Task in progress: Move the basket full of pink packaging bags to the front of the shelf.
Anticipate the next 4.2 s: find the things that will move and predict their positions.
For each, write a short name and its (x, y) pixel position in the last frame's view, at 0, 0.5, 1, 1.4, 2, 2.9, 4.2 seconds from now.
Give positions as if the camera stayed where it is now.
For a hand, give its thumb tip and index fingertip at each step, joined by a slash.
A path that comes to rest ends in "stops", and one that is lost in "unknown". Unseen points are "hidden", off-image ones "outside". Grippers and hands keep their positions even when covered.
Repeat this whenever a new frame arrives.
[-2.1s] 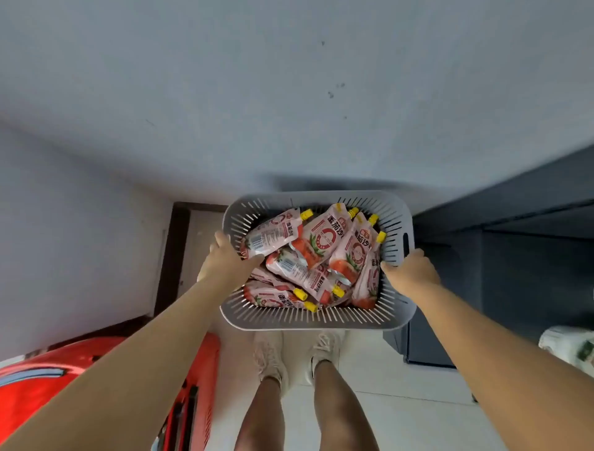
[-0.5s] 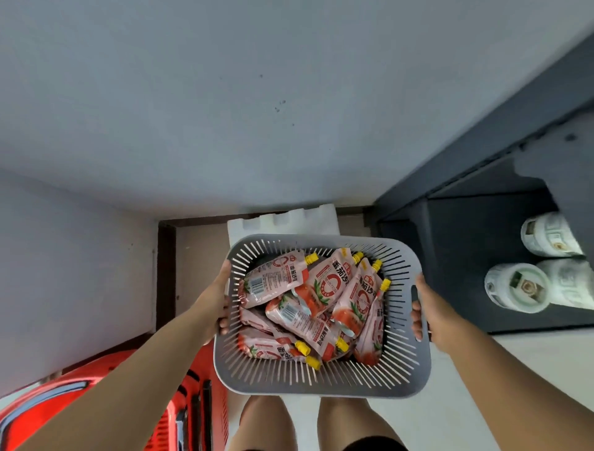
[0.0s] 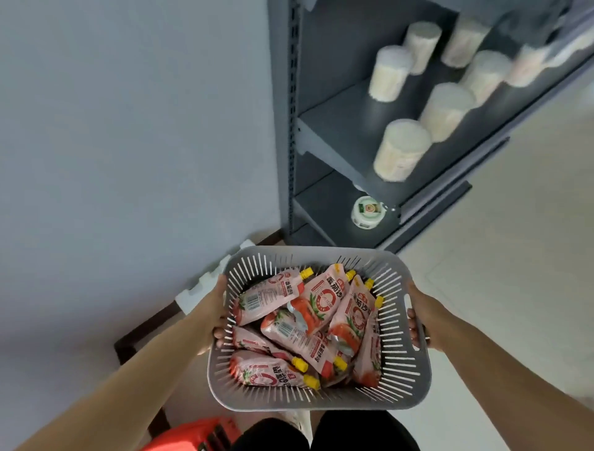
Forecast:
gray plastic basket: (318, 328) (521, 367) outside outside outside outside outside
left hand: (224, 270)/(224, 315) (420, 255)/(411, 288) outside outside outside outside outside
right hand: (407, 278)/(414, 316) outside outside outside outside outside outside

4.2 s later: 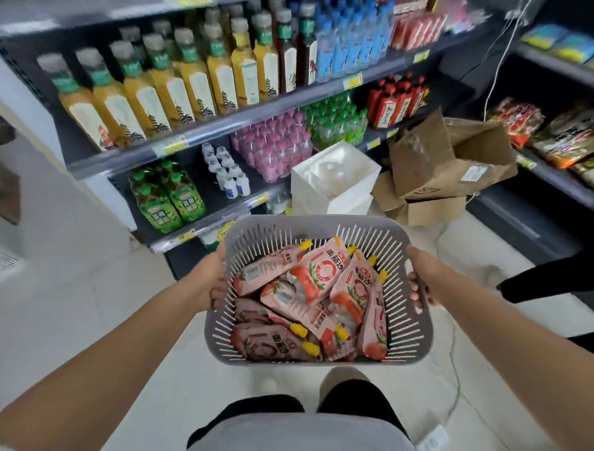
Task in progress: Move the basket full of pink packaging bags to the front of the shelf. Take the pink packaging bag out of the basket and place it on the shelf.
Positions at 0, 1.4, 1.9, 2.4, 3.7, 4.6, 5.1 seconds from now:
gray plastic basket: (317, 291) (351, 128) (352, 125) stops
pink ketchup pouch: (353, 291) (353, 291) (353, 291) (366, 124) (356, 137) (366, 122) (374, 135)
pink ketchup pouch: (319, 272) (319, 272) (319, 272) (319, 272) (319, 272) (319, 272) (347, 129)
left hand: (224, 241)/(223, 274) (297, 101)/(310, 121) (294, 114)/(294, 145) (294, 113)/(294, 147) (291, 118)/(291, 151) (301, 117)/(283, 126) (350, 137)/(338, 117)
right hand: (409, 246)/(417, 273) (382, 97)/(388, 118) (385, 96)/(392, 110) (360, 123)/(363, 129) (346, 122)/(346, 141) (359, 115)/(356, 124) (364, 127)/(380, 125)

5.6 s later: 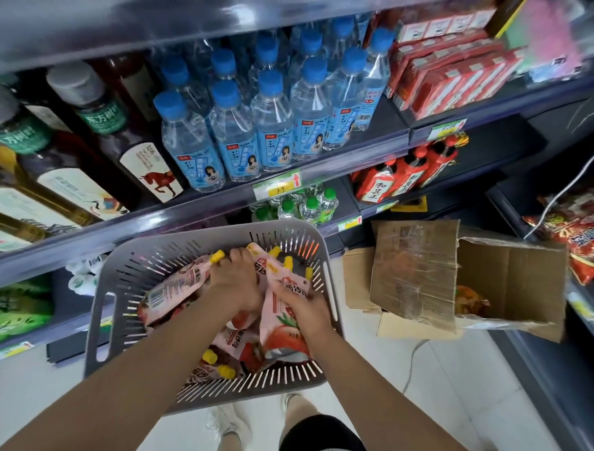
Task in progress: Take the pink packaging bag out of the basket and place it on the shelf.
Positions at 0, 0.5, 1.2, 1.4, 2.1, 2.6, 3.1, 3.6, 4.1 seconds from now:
pink ketchup pouch: (284, 314) (270, 308) (249, 298) (250, 298) (254, 298) (251, 296) outside hidden hidden
pink ketchup pouch: (251, 284) (190, 309) (150, 341) (152, 346) (160, 347) (150, 332) outside hidden hidden
left hand: (266, 289)/(241, 250) (228, 323)/(162, 258) (193, 345)/(116, 303) (195, 346)/(116, 305) (211, 362)/(140, 310) (184, 352)/(155, 325) outside unknown
right hand: (263, 286)/(278, 286) (242, 286)/(267, 282) (216, 291)/(267, 272) (220, 296)/(264, 279) (224, 316)/(267, 288) (221, 316)/(274, 278) outside/(57, 244) unknown

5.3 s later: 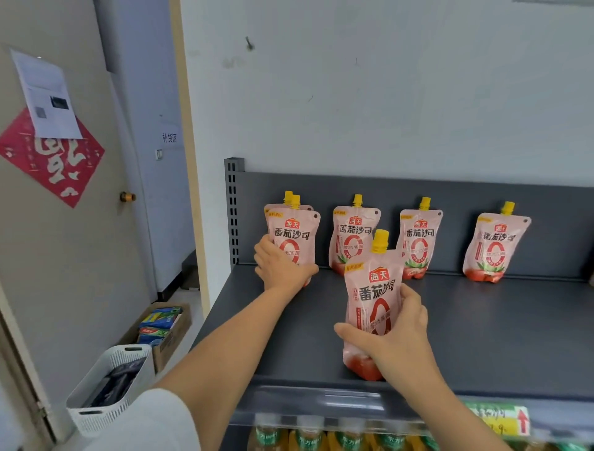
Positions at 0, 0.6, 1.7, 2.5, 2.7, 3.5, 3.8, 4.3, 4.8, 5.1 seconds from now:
pink ketchup pouch: (373, 312) (373, 309) (289, 263) (289, 259) (292, 259) (286, 252) (286, 252) hidden hidden hidden
pink ketchup pouch: (292, 244) (289, 244) (287, 215) (287, 215) (287, 215) (287, 215) hidden hidden hidden hidden
left hand: (317, 263)/(271, 237) (317, 262)/(268, 236) (267, 295)/(278, 266) (266, 286)/(271, 267) (268, 287)/(272, 270) (358, 313)/(336, 246) outside/(533, 356) outside outside outside
right hand: (336, 327)/(392, 278) (332, 328)/(395, 277) (301, 288)/(304, 270) (305, 285)/(306, 287) (307, 287)/(309, 289) (417, 308)/(446, 271) outside outside outside outside

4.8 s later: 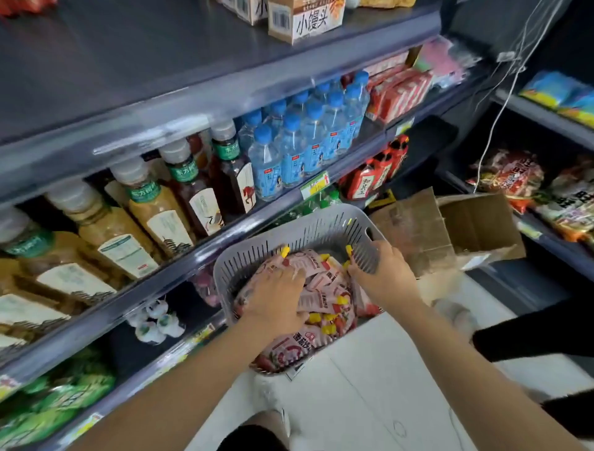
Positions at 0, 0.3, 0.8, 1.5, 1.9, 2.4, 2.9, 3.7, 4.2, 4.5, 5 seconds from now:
pink ketchup pouch: (306, 299) (313, 294) (313, 291) (299, 290) (311, 287) (312, 295) (314, 295) (322, 293) (285, 271) (194, 305) hidden
pink ketchup pouch: (363, 293) (361, 279) (366, 279) (359, 288) (354, 287) (349, 286) (346, 286) (350, 252) (342, 255) (282, 284) outside
left hand: (308, 308)/(304, 267) (313, 302)/(314, 277) (312, 288)/(315, 283) (285, 257)/(292, 266) (337, 286)/(288, 264) (326, 314)/(295, 279) (319, 316)/(301, 279) (340, 321)/(310, 277) (306, 299)/(254, 259) (235, 333)/(152, 298) outside
right hand: (347, 262)/(371, 244) (347, 250)/(368, 235) (349, 261)/(362, 250) (343, 295)/(367, 276) (345, 289)/(360, 276) (339, 293)/(345, 276) (330, 295)/(349, 274) (337, 240)/(352, 237) (327, 237)/(323, 243) (252, 296)/(269, 251) outside

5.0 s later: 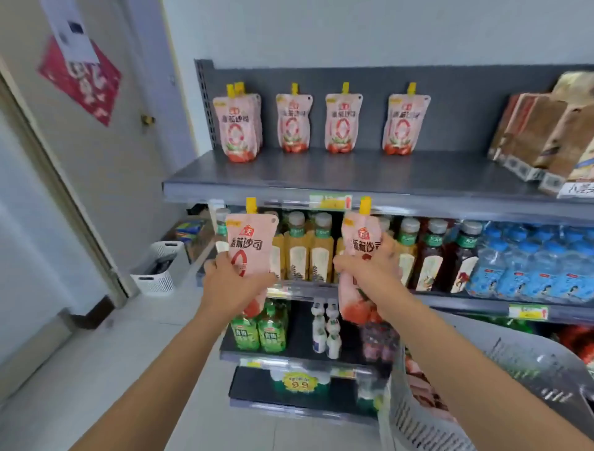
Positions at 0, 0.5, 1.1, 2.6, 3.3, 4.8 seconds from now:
pink ketchup pouch: (249, 260) (184, 152) (221, 128) (224, 130) (211, 101) (211, 101)
pink ketchup pouch: (360, 265) (285, 171) (269, 134) (245, 140) (218, 139) (224, 142)
left hand: (273, 279)/(242, 258) (214, 169)/(176, 155) (244, 139)/(211, 132) (232, 161)/(233, 142) (210, 158)/(217, 143) (215, 174)/(222, 151)
right hand: (332, 260)/(376, 231) (259, 163)/(308, 132) (245, 127)/(288, 105) (221, 144)/(266, 110) (195, 136)/(239, 109) (217, 172)/(233, 145)

